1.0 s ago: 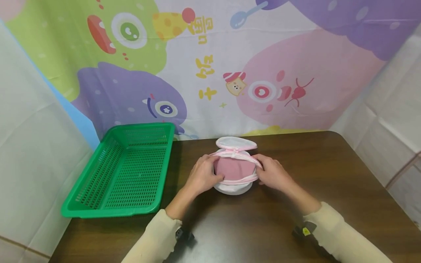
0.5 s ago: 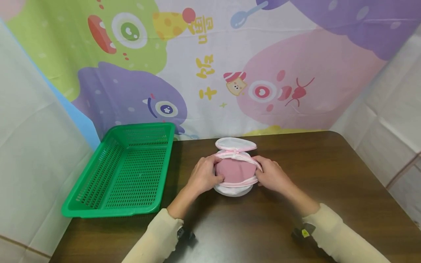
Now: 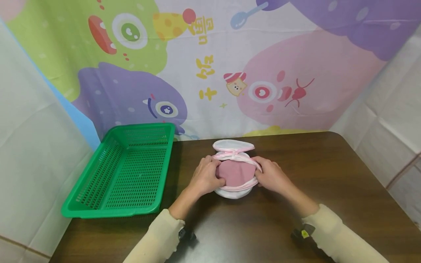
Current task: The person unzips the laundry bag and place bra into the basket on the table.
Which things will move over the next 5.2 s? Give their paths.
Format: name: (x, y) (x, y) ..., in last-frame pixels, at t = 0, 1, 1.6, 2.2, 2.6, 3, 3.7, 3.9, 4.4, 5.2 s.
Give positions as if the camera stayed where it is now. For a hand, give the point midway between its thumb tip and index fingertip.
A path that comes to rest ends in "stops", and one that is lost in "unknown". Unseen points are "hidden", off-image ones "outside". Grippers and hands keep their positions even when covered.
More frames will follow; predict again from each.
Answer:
pink bra with black trim: (236, 173) (236, 175) (237, 176) (238, 176) (234, 173) (231, 169) (232, 170) (232, 170) (230, 163) (228, 158)
left hand: (221, 171) (222, 173) (223, 172) (224, 174) (221, 170) (218, 168) (220, 168) (220, 167) (217, 160) (215, 153)

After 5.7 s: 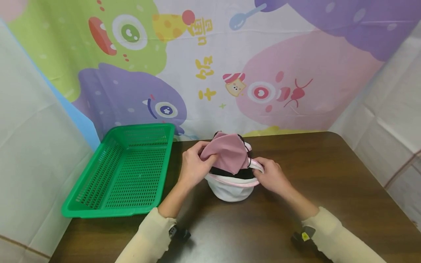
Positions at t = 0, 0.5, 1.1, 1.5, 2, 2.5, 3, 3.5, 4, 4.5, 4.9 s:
pink bra with black trim: (226, 153) (221, 148) (221, 154) (221, 159) (218, 156) (208, 149) (196, 145) (184, 137) (173, 134) (164, 133) (157, 131)
left hand: (214, 149) (207, 145) (208, 151) (209, 155) (205, 152) (196, 148) (187, 143) (176, 137) (166, 133) (156, 133) (149, 132)

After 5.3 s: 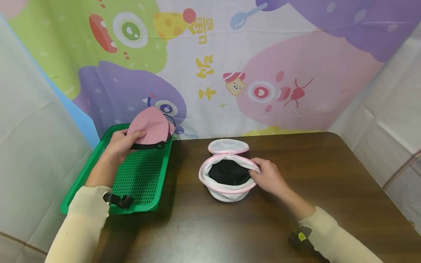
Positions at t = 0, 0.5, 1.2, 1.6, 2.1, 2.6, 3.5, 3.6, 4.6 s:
pink bra with black trim: (149, 128) (142, 129) (141, 134) (139, 138) (139, 142) (139, 147) (140, 153) stops
left hand: (143, 129) (136, 130) (134, 138) (131, 141) (131, 143) (132, 147) (130, 152) (130, 151) (134, 143)

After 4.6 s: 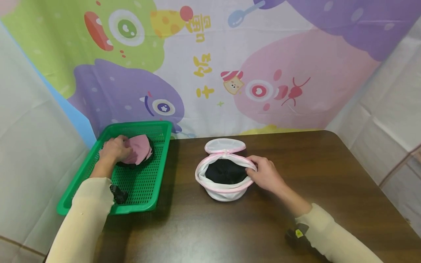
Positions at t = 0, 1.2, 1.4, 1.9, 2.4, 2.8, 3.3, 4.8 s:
left hand: (131, 143) (147, 135) (149, 134) (160, 135) (172, 140) (180, 145) (193, 154) (212, 171)

